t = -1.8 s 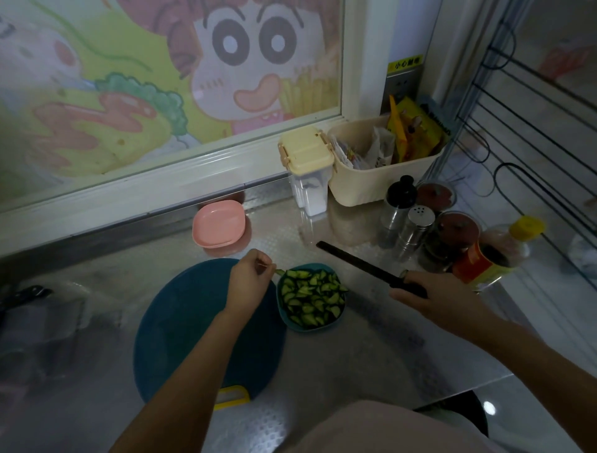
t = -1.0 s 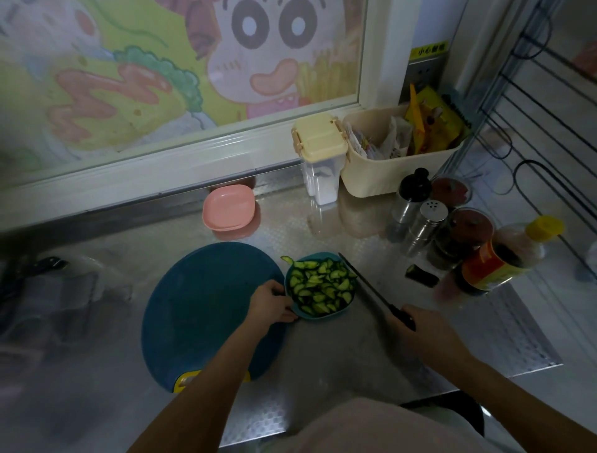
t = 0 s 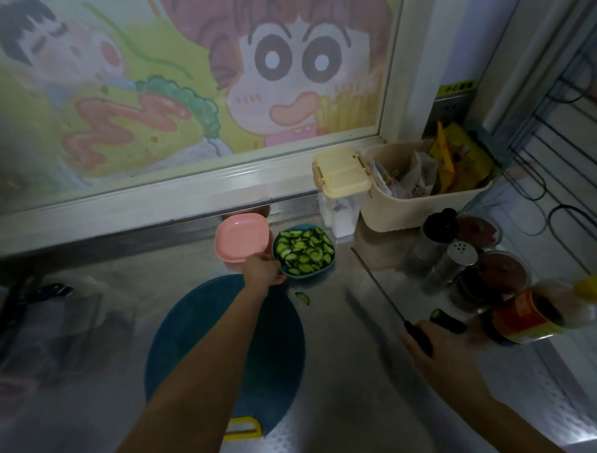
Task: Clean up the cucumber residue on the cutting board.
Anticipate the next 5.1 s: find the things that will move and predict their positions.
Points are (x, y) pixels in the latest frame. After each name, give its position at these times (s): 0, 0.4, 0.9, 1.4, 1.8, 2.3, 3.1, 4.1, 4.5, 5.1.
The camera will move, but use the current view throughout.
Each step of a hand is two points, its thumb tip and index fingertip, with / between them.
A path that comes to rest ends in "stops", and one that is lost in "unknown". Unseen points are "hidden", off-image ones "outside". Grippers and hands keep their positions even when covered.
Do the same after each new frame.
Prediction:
round blue cutting board with yellow handle: (227, 357) (227, 357) (227, 357) (274, 402) (339, 446) outside outside outside outside outside
black kitchen knife: (392, 304) (387, 311) (386, 333) (429, 403) outside outside outside outside outside outside
teal bowl of cucumber slices: (304, 251) (301, 239) (289, 230) stops
left hand: (278, 267)/(277, 263) (292, 260)/(290, 257) (261, 304)/(243, 285) (312, 410)/(278, 381) outside outside outside outside outside outside
right hand: (400, 332)/(414, 350) (395, 341)/(405, 356) (394, 365)/(400, 380) (446, 445)/outside outside outside outside outside outside outside

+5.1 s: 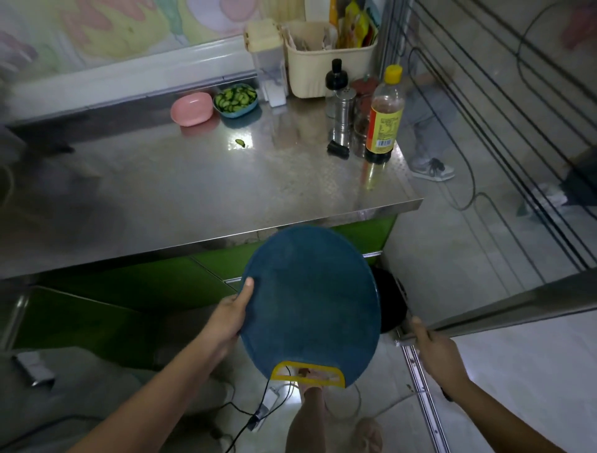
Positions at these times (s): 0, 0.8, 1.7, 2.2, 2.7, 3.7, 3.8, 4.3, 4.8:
round blue cutting board with yellow handle: (310, 305) (198, 207) (202, 194) stops
black kitchen knife: (411, 318) (347, 207) (393, 292) (398, 309) (392, 306) (359, 166) (336, 143) (251, 138) (256, 147)
black waste bin: (390, 299) (390, 299) (390, 299) (370, 300) (367, 301) (309, 292) (298, 288) (261, 282) (270, 280)
small cucumber slice: (240, 143) (240, 143) (240, 143) (240, 143) (240, 143) (240, 143) (240, 143) (253, 149) (267, 157)
left hand: (254, 277)/(267, 295) (155, 210)/(149, 222) (308, 279)/(297, 277) (342, 300)/(337, 299) (344, 308)/(343, 307) (261, 292)/(265, 293) (250, 289)/(253, 289) (218, 289)/(220, 289) (226, 289)/(227, 288)
right hand: (415, 318)/(422, 356) (351, 237)/(357, 245) (398, 328)/(402, 335) (394, 321)/(398, 330) (389, 310)/(393, 327) (370, 194)/(378, 191) (349, 170)/(356, 165) (254, 149)/(261, 153) (261, 157)/(266, 162)

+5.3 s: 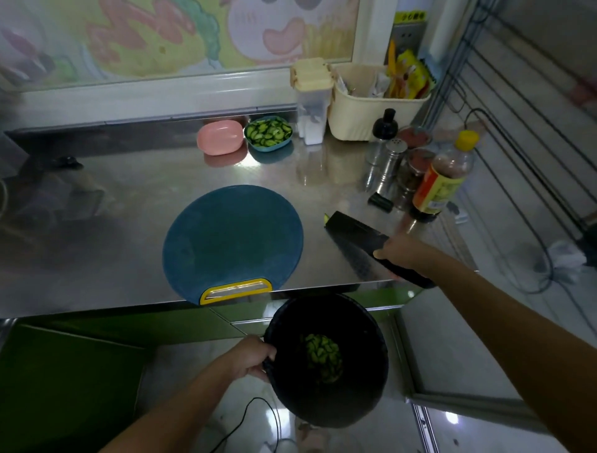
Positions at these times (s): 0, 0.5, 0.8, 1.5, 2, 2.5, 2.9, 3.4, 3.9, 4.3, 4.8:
black kitchen knife: (373, 245) (420, 213) (406, 207) (363, 218) (366, 257) (403, 336) (440, 376) (419, 371) (412, 380) (421, 394) (380, 247)
black waste bin: (326, 360) (331, 368) (328, 367) (331, 361) (338, 349) (341, 353) (350, 372) (376, 371) (375, 363) (375, 355) (375, 355)
small cucumber slice: (326, 219) (336, 220) (336, 220) (336, 227) (335, 263) hidden hidden hidden hidden hidden hidden
dark cucumber end piece: (380, 202) (380, 202) (380, 204) (362, 232) (360, 268) hidden hidden hidden hidden hidden hidden
left hand: (270, 360)/(275, 362) (277, 369)/(281, 372) (277, 365)/(283, 366) (281, 355)/(287, 356) (289, 353)/(297, 351) (291, 360)/(297, 360) (314, 385)/(316, 381) (346, 384)/(346, 379) (342, 362)/(340, 365) (362, 365)/(357, 371) (252, 258)/(227, 223)
right hand: (377, 255)/(384, 260) (433, 234)/(434, 231) (418, 224)/(425, 221) (380, 223)/(379, 216) (384, 265)/(385, 259) (420, 352)/(417, 347) (433, 386)/(448, 405) (414, 374)/(422, 387) (407, 385)/(412, 392) (435, 422)/(442, 430) (388, 284)/(396, 289)

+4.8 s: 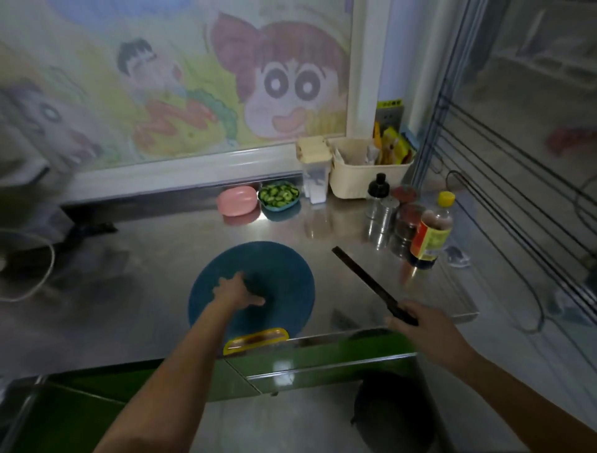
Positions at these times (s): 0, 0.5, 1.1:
round blue cutting board with yellow handle: (252, 295) (278, 279) (300, 274)
black kitchen knife: (375, 287) (332, 253) (311, 256)
left hand: (265, 303)/(242, 273) (274, 308)/(249, 271) (297, 303)/(270, 267)
right hand: (385, 320)/(393, 323) (341, 278)/(345, 275) (323, 267)/(323, 254)

